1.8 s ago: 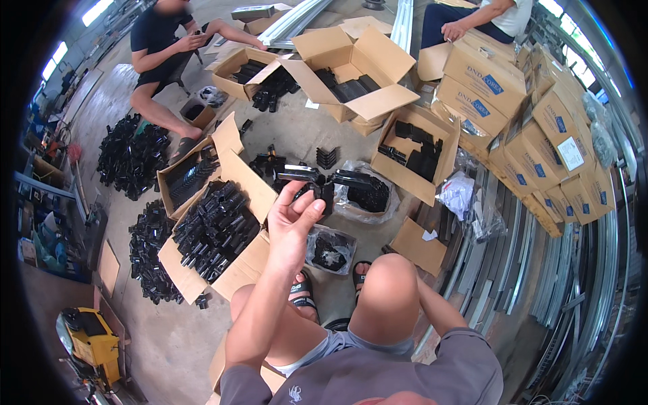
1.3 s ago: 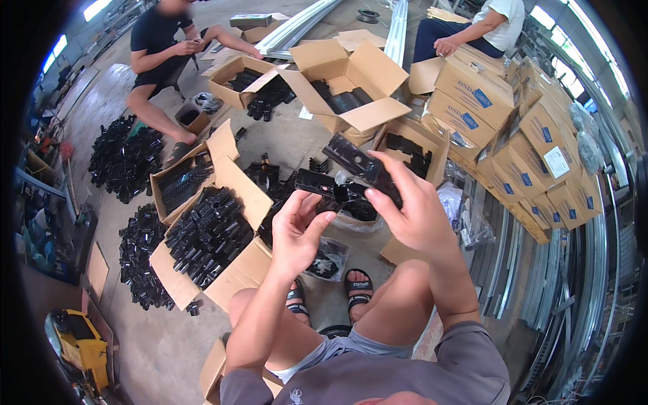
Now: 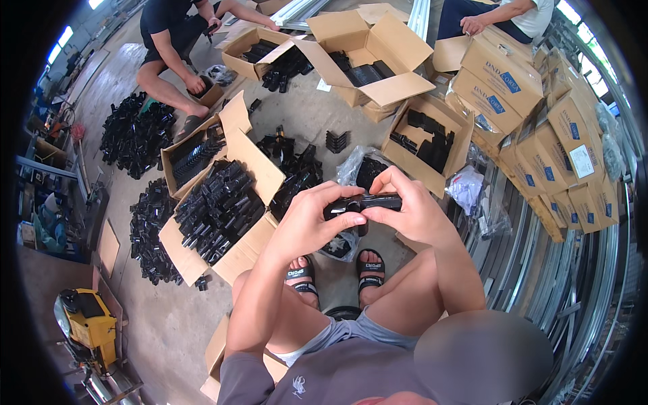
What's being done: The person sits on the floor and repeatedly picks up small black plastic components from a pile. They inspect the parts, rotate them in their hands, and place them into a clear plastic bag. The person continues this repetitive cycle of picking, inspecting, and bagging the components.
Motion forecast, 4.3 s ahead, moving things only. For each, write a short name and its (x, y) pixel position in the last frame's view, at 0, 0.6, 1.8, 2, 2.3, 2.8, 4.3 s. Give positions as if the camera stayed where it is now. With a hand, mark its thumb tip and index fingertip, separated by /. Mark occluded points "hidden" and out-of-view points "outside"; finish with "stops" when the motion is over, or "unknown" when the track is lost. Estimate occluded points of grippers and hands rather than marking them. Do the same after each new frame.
black metal pipe joint: (354, 208) (368, 211) (354, 201) (354, 203) (353, 200) (329, 191) (339, 192)
long black metal clamp half: (369, 202) (374, 202) (356, 191) (356, 192) (355, 189) (334, 182) (341, 190)
left hand: (362, 224)/(358, 190) (370, 210)/(375, 204) (355, 205)/(350, 193) (357, 207)/(350, 191) (360, 204)/(352, 191) (334, 196)/(323, 178) (341, 202)/(335, 183)
right hand: (368, 211)/(376, 189) (372, 189)/(381, 187) (367, 186)/(360, 182) (365, 191)/(359, 184) (364, 189)/(359, 182) (389, 157)/(379, 152) (351, 182)/(348, 177)

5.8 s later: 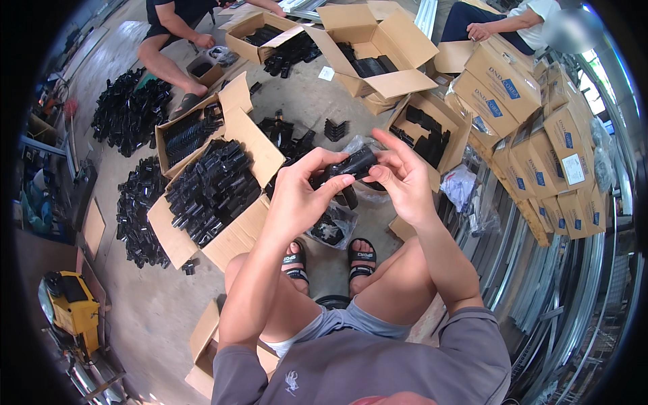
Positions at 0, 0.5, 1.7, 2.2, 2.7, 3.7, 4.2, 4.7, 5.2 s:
black metal pipe joint: (344, 172) (353, 180) (305, 154) (306, 146) (318, 143) (353, 151) stops
long black metal clamp half: (348, 165) (358, 174) (301, 136) (305, 131) (318, 129) (353, 142) stops
left hand: (349, 179)/(343, 158) (358, 192)/(358, 162) (286, 134)/(305, 130) (290, 132)/(308, 122) (311, 142)/(309, 123) (350, 159)/(338, 135) unknown
right hand: (371, 169)/(373, 136) (380, 174)/(382, 141) (332, 237)/(333, 233) (331, 228)/(329, 227) (349, 139)/(349, 126) (370, 156)/(366, 149) stops

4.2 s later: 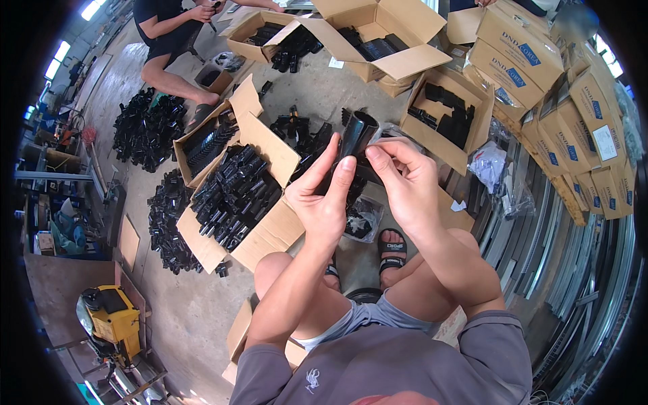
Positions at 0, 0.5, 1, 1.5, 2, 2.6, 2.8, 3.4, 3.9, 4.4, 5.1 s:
black metal pipe joint: (350, 151) (348, 151) (350, 152) (350, 151) (350, 150) (337, 152) (354, 145) (361, 146) (354, 145) (328, 163) (330, 158)
long black metal clamp half: (348, 141) (347, 142) (348, 143) (348, 143) (348, 142) (329, 146) (346, 138) (353, 146) (345, 140) (329, 158) (331, 156)
right hand: (371, 150)/(368, 149) (366, 156)/(364, 151) (368, 155)/(367, 147) (365, 158)/(364, 146) (369, 155)/(364, 145) (353, 173)/(354, 147) (373, 151)/(369, 142) (382, 148)/(384, 135) (378, 151)/(386, 121) (372, 209)/(372, 206) (404, 170)/(404, 166)

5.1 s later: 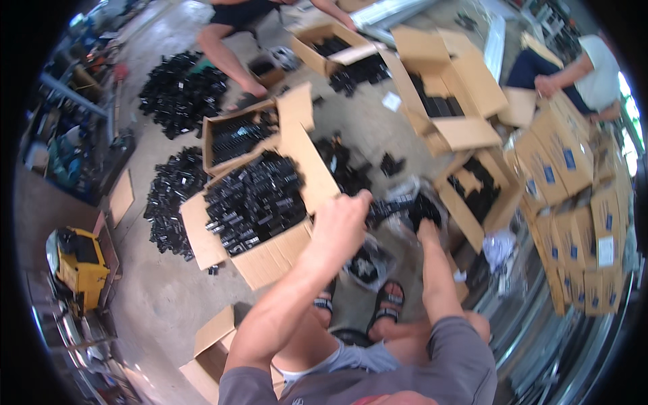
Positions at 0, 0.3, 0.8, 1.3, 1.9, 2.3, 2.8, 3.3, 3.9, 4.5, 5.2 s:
black metal pipe joint: (383, 210) (382, 209) (395, 215) (397, 232) (395, 226) (418, 213) (444, 243) (455, 269) (457, 272) (459, 268) (445, 233)
long black metal clamp half: (385, 208) (384, 207) (397, 212) (396, 230) (396, 223) (421, 205) (451, 240) (459, 267) (461, 270) (463, 266) (444, 229)
left hand: (360, 224)/(365, 201) (360, 222)/(362, 198) (369, 224)/(374, 203) (379, 235)/(382, 210) (385, 240)/(382, 211) (403, 240)/(395, 215) (416, 271)/(411, 244) (421, 293)/(421, 266) (425, 300)/(425, 272) (426, 294)/(425, 268) (427, 273)/(425, 244)
right hand: (422, 228)/(423, 224) (422, 229)/(422, 226) (436, 202)/(435, 193) (409, 225)/(403, 220) (419, 217)/(419, 206) (422, 241)/(417, 214) (452, 271)/(444, 237) (455, 295)/(460, 255) (458, 299)/(448, 272) (462, 295)/(449, 271) (458, 245)/(445, 229)

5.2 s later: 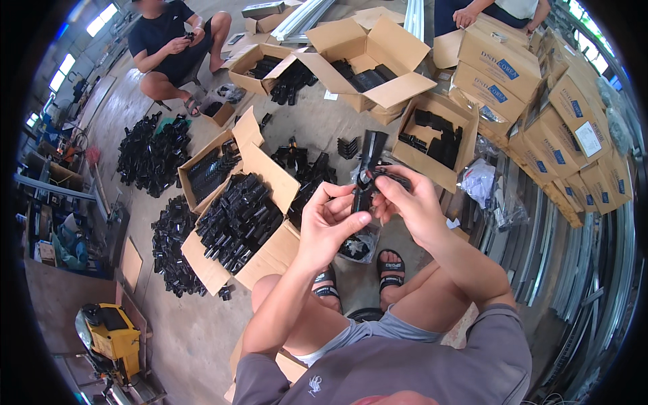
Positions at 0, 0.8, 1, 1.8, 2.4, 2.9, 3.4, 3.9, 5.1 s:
black metal pipe joint: (369, 175) (305, 153) (302, 152) (305, 149) (330, 157) (338, 157) (336, 156) (331, 155) (338, 154)
long black metal clamp half: (366, 172) (298, 153) (297, 152) (299, 149) (318, 151) (327, 150) (323, 151) (319, 149) (325, 149)
left hand: (365, 215)/(355, 191) (303, 180)/(311, 168) (304, 177)/(311, 168) (309, 176)/(310, 167) (339, 188)/(326, 179) (347, 188)/(332, 178) (346, 188)/(329, 178) (341, 187)/(324, 177) (346, 189)/(329, 179)
right hand: (381, 180)/(373, 174) (358, 245)/(358, 246) (356, 248)/(357, 248) (347, 173)/(348, 172) (353, 178)/(351, 169) (358, 172)/(355, 166) (354, 175)/(356, 168) (345, 175)/(351, 171) (353, 177)/(354, 169)

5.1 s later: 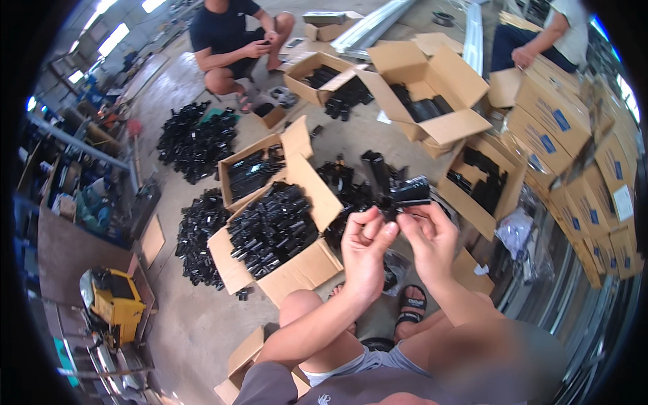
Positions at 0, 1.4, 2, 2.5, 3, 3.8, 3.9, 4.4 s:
black metal pipe joint: (391, 190) (398, 223) hidden hidden hidden hidden hidden hidden
black metal clamp piece: hidden hidden hidden (474, 182) (397, 176) (395, 162) (408, 161) (400, 211)
left hand: (393, 227)/(377, 214) (423, 253)/(418, 233) (427, 265)/(428, 255) (402, 342)/(405, 338) (406, 318)/(408, 304) (405, 256)/(399, 223) (397, 228)/(380, 191) (399, 236)/(405, 211)
right hand: (402, 217)/(404, 208) (402, 215)/(416, 211) (372, 190)/(380, 190) (471, 179)/(476, 187) (394, 188)/(395, 182) (396, 174)/(395, 173) (411, 177)/(404, 174) (408, 225)/(403, 210)

